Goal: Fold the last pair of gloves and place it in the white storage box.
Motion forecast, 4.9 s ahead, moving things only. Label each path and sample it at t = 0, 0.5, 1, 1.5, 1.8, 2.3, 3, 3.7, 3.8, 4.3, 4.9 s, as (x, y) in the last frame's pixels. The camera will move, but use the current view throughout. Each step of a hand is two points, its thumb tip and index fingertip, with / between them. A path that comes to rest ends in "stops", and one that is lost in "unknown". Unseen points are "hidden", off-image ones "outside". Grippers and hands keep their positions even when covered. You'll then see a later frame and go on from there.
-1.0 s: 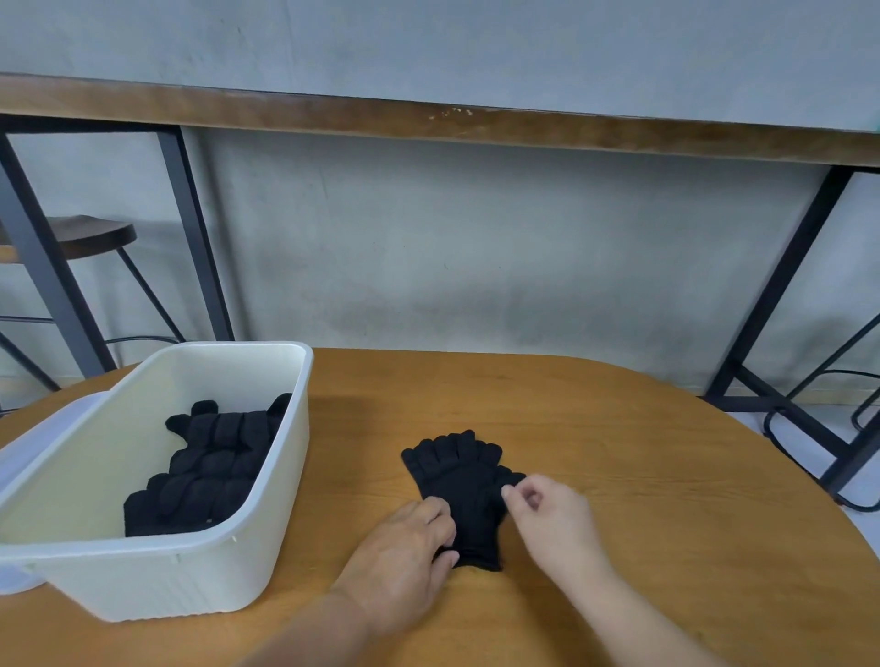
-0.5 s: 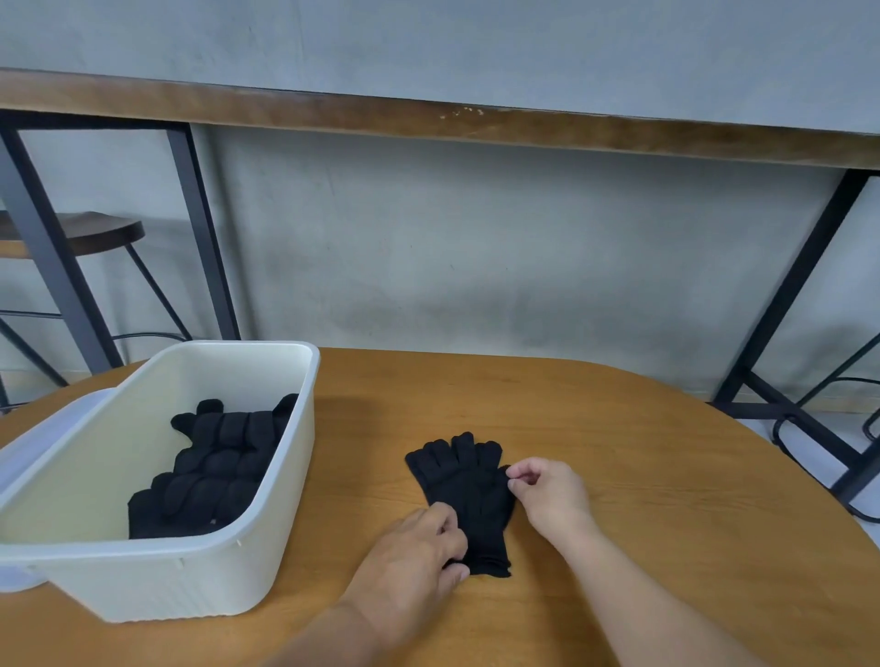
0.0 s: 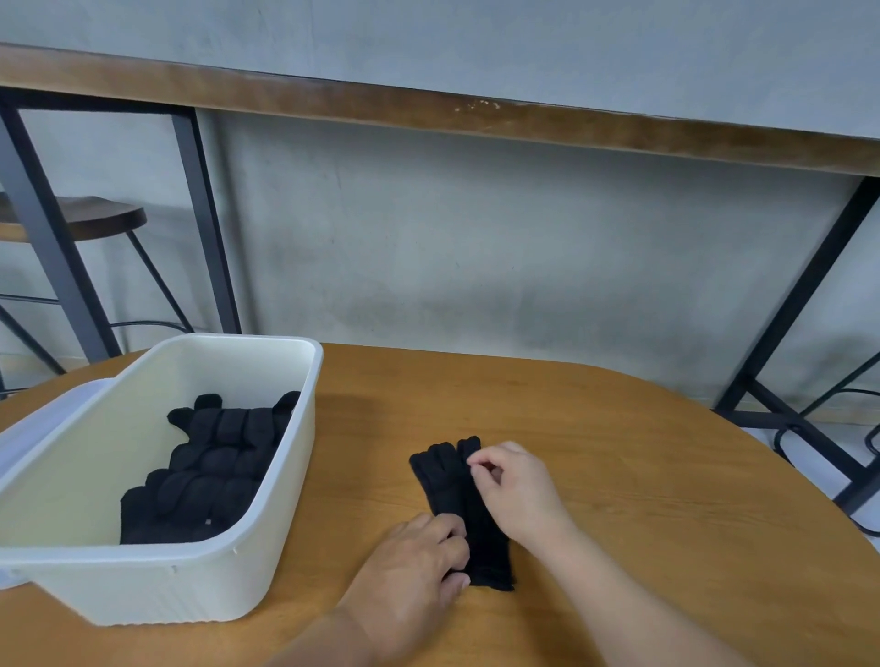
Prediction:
pair of black gloves: (465, 503) (467, 511) (466, 510) (445, 494) (460, 503) (454, 543) (461, 551) (452, 568) (450, 570) (451, 561) (442, 567)
left hand: (475, 563)/(473, 559) (472, 572)/(463, 570) (467, 569)/(460, 566) (470, 577)/(458, 564) (459, 549)/(450, 560) (450, 597)/(458, 592) (443, 561)/(444, 556) (440, 575)/(450, 558) (436, 559)/(441, 551) (443, 554)/(443, 555) (426, 534)/(421, 532)
right hand: (477, 462)/(465, 464) (442, 454)/(432, 455) (416, 450)/(406, 455) (461, 505)/(451, 509) (481, 571)/(463, 539) (479, 600)/(460, 595) (469, 564)/(495, 575) (467, 591)/(454, 585) (465, 574)/(462, 567) (468, 559)/(459, 570) (455, 548)/(459, 539)

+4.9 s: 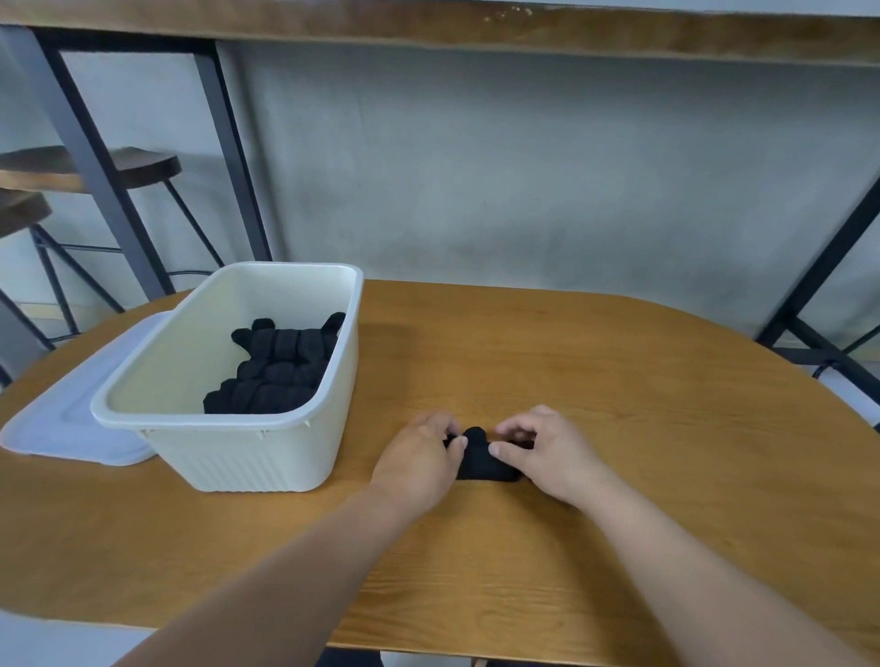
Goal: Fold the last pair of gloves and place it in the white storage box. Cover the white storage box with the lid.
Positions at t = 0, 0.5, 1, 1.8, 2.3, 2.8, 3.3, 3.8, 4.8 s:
pair of black gloves: (478, 458) (483, 457) (467, 362) (235, 348) (252, 456) (264, 459) (269, 469) stops
white plastic box lid: (85, 392) (85, 392) (85, 392) (85, 392) (85, 392) (85, 392) (85, 392) (144, 362) (162, 294)
left hand: (463, 430)/(459, 430) (474, 469)/(478, 446) (445, 352)/(438, 346) (223, 340)/(230, 333) (205, 447)/(202, 457) (208, 438)/(221, 454) (103, 287)/(98, 293) (21, 407)/(28, 404) (11, 378)/outside
right hand: (490, 442)/(493, 436) (488, 469)/(476, 436) (467, 369)/(464, 374) (245, 338)/(263, 352) (258, 436)/(262, 420) (255, 442)/(255, 429) (157, 219)/(177, 221) (182, 292)/(194, 303) (218, 220)/(211, 224)

